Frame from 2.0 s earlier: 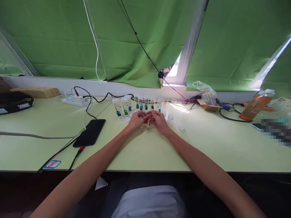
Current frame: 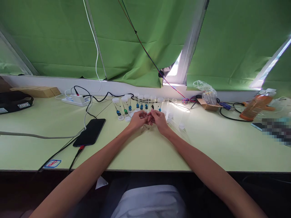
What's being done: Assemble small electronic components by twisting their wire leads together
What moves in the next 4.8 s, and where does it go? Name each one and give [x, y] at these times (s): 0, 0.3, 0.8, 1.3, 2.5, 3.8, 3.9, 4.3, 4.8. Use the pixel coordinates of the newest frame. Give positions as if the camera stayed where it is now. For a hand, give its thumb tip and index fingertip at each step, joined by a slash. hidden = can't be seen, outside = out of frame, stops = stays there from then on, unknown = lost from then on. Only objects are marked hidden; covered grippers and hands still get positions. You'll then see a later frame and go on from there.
right hand: [151, 109]/[149, 116] [151, 109]/[149, 116] [150, 110]/[147, 115] [147, 112]/[147, 115] [146, 113]/[148, 116] [147, 112]/[149, 116] [147, 112]/[150, 117] [149, 110]/[152, 118] [152, 108]/[152, 116]

